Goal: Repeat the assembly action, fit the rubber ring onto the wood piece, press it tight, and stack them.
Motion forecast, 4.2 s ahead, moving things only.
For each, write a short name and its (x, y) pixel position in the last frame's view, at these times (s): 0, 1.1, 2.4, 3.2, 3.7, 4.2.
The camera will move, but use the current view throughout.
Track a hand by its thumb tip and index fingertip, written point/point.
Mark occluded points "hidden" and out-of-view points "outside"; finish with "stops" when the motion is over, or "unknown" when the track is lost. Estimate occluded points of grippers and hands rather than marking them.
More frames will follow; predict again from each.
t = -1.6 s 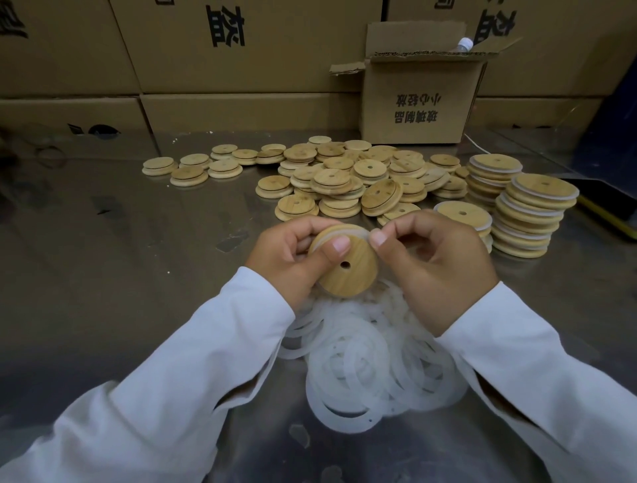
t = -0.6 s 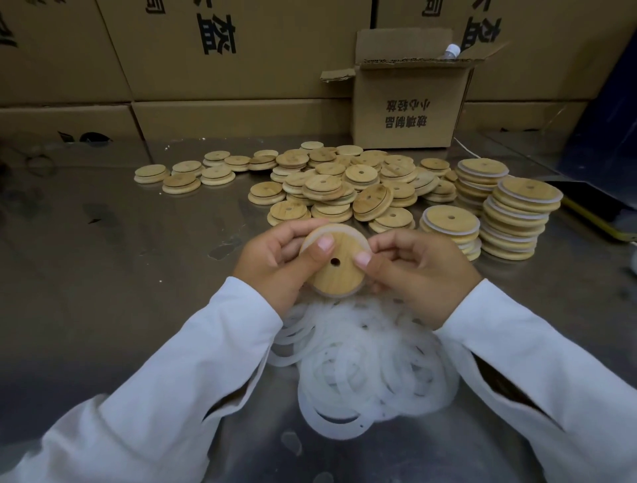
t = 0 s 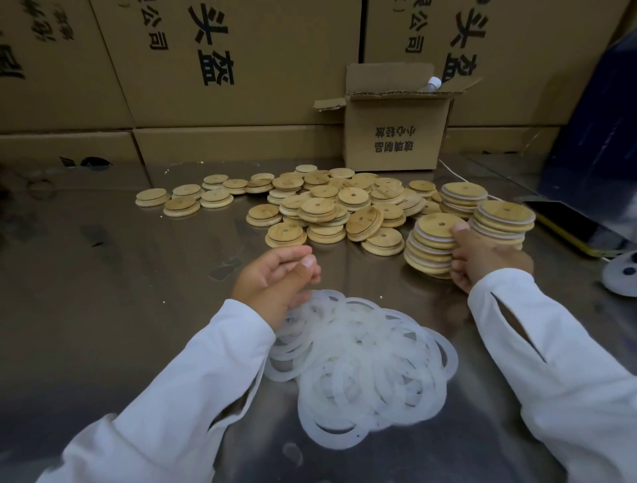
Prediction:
round wooden lid with hole: (286, 234) (295, 219) (316, 273) (343, 299) (347, 292) (346, 290)
translucent rubber ring: hidden hidden hidden (356, 296) (345, 286) (344, 281)
left hand: (310, 259)/(314, 249) (313, 228)/(291, 192) (312, 248)/(326, 254) (333, 258)/(363, 283) (343, 275)/(363, 266) (336, 266)/(352, 265)
right hand: (452, 219)/(450, 241) (380, 246)/(391, 245) (378, 306)/(380, 311) (366, 270)/(364, 274) (360, 264)/(363, 270) (362, 263)/(365, 270)

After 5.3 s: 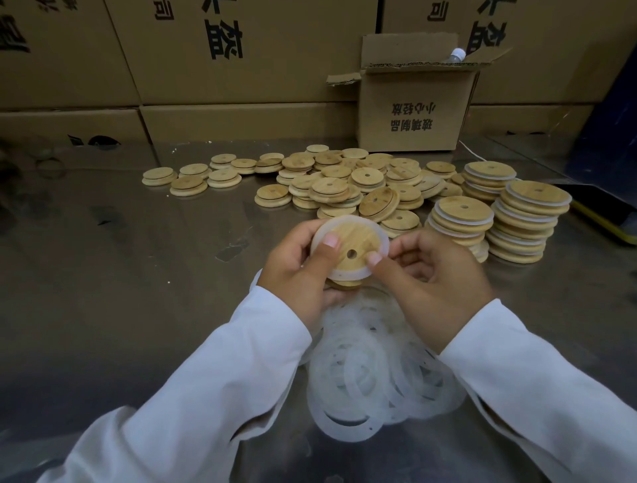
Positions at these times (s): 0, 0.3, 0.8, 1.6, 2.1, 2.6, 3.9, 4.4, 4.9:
round wooden lid with hole: (350, 253) (366, 256) (352, 263) (351, 259) (356, 270) (354, 259) (341, 277) (336, 265) (333, 261)
translucent rubber ring: (350, 248) (365, 255) (353, 267) (352, 259) (358, 270) (355, 259) (342, 277) (338, 266) (333, 262)
left hand: (336, 235)/(352, 225) (362, 261)/(367, 239) (364, 253)/(372, 235) (362, 260)/(356, 240) (367, 269)/(362, 242) (355, 258)/(362, 233) (359, 252)/(367, 241) (348, 247)/(363, 233) (346, 240)/(355, 226)
right hand: (364, 253)/(374, 253) (386, 235)/(394, 238) (378, 240)/(380, 247) (374, 237)/(379, 236) (376, 241)/(382, 248) (378, 233)/(385, 239) (366, 250)/(366, 259) (368, 244)/(368, 253) (353, 255)/(364, 258)

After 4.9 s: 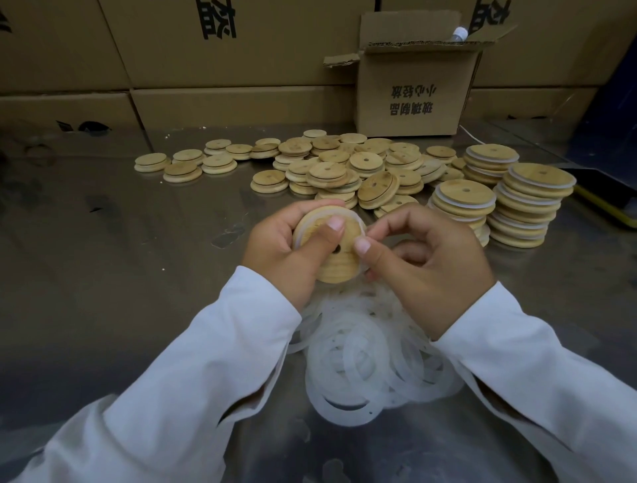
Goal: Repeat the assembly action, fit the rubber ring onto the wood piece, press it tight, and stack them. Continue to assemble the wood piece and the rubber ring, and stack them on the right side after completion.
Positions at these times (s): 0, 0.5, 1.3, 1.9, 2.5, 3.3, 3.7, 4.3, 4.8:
round wooden lid with hole: (331, 244) (339, 242) (332, 238) (334, 241) (335, 242) (334, 245) (336, 250) (470, 189) (469, 183)
translucent rubber ring: (331, 245) (341, 243) (335, 239) (336, 242) (336, 243) (336, 247) (336, 250) (470, 191) (469, 185)
right hand: (352, 238)/(363, 241) (366, 225)/(376, 232) (364, 236)/(367, 228) (364, 238)/(371, 235) (364, 240)/(368, 236) (362, 241)/(366, 235) (360, 237)/(362, 234) (487, 192)/(487, 200) (475, 202)/(469, 192)

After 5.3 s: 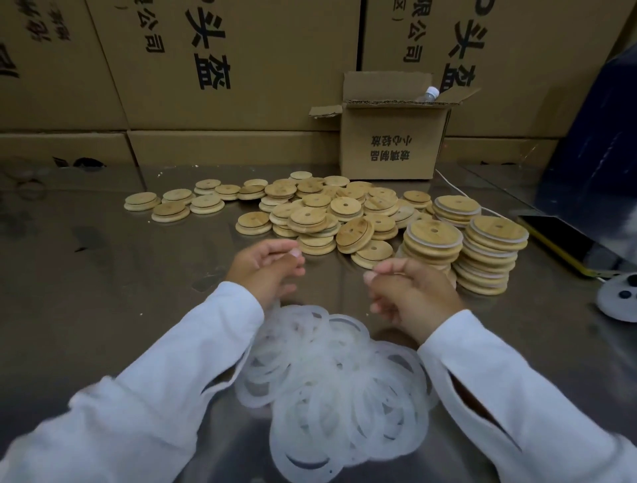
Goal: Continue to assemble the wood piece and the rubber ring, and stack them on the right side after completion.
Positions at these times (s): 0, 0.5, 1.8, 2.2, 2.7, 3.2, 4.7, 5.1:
round wooden lid with hole: (309, 217) (312, 218) (305, 264) (291, 288) (302, 299) (324, 315) (314, 292) (315, 285)
translucent rubber ring: hidden hidden hidden (341, 270) (316, 297) (327, 308) (316, 289) (316, 281)
left hand: (298, 251)/(302, 244) (311, 213)/(304, 232) (313, 277)/(294, 268) (287, 261)/(284, 273) (297, 271)/(313, 273) (318, 287)/(333, 287) (300, 267)/(317, 256) (293, 262)/(313, 255)
right hand: (361, 273)/(369, 268) (349, 279)/(355, 274) (320, 309)/(322, 315) (356, 260)/(356, 266) (340, 276)/(337, 284) (339, 274)/(339, 283) (347, 280)/(337, 275) (336, 275)/(344, 276)

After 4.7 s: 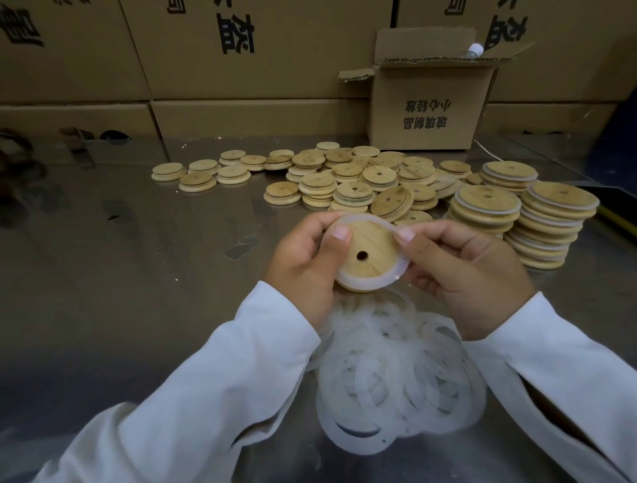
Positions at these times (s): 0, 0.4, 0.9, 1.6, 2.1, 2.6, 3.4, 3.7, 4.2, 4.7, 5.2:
round wooden lid with hole: (363, 255) (360, 250) (363, 271) (357, 255) (357, 255) (353, 249) (351, 253) (350, 251) (357, 246) (368, 265) (354, 264)
translucent rubber ring: (365, 252) (361, 245) (363, 271) (360, 250) (358, 251) (353, 247) (354, 253) (353, 252) (359, 247) (370, 265) (357, 266)
left hand: (348, 229)/(364, 219) (336, 226)/(358, 218) (370, 266)/(373, 246) (358, 247)/(354, 232) (354, 248)/(350, 233) (353, 243)/(347, 230) (348, 241)/(356, 230) (344, 239)/(354, 228) (354, 239)/(354, 223) (366, 269)/(365, 244) (363, 254)/(367, 238)
right hand: (408, 239)/(390, 237) (384, 239)/(394, 240) (378, 250)/(391, 245) (393, 238)/(397, 251) (383, 248)/(389, 254) (374, 253)/(384, 260) (384, 247)/(389, 256) (383, 248)/(388, 258) (382, 248)/(390, 247) (392, 242)/(395, 251) (383, 245)/(386, 253)

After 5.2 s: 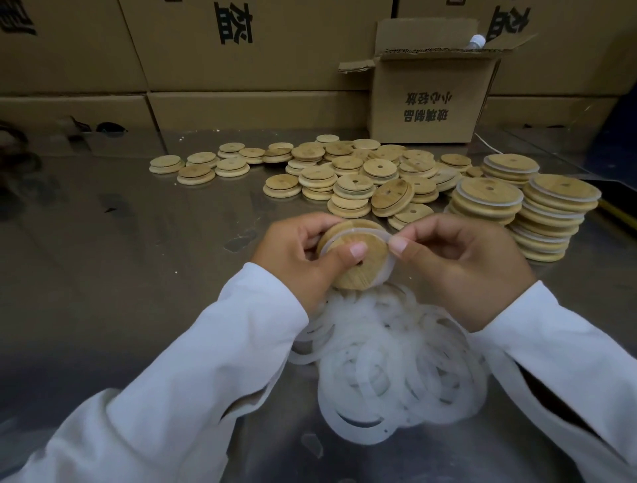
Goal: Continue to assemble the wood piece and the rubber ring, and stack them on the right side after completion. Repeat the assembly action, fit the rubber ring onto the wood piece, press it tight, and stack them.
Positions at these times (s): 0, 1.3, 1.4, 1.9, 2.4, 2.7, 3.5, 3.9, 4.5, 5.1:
round wooden lid with hole: (355, 256) (353, 260) (350, 260) (353, 259) (354, 260) (354, 262) (354, 257) (496, 159) (504, 177) (514, 170)
translucent rubber ring: (358, 258) (357, 259) (354, 260) (356, 259) (357, 260) (357, 264) (354, 258) (496, 161) (504, 179) (514, 172)
left hand: (365, 245)/(369, 230) (354, 242)/(359, 227) (353, 238)/(356, 225) (353, 239)/(357, 228) (355, 241)/(357, 230) (355, 242)/(356, 230) (352, 241)/(357, 230) (367, 248)/(363, 227) (355, 241)/(360, 231) (399, 207)/(394, 168)
right hand: (385, 237)/(388, 244) (387, 233)/(388, 248) (382, 235)/(385, 249) (382, 247)/(387, 242) (383, 249)/(387, 246) (383, 254)/(388, 251) (369, 252)/(369, 253) (510, 163)/(509, 172) (507, 184)/(515, 209) (404, 239)/(414, 237)

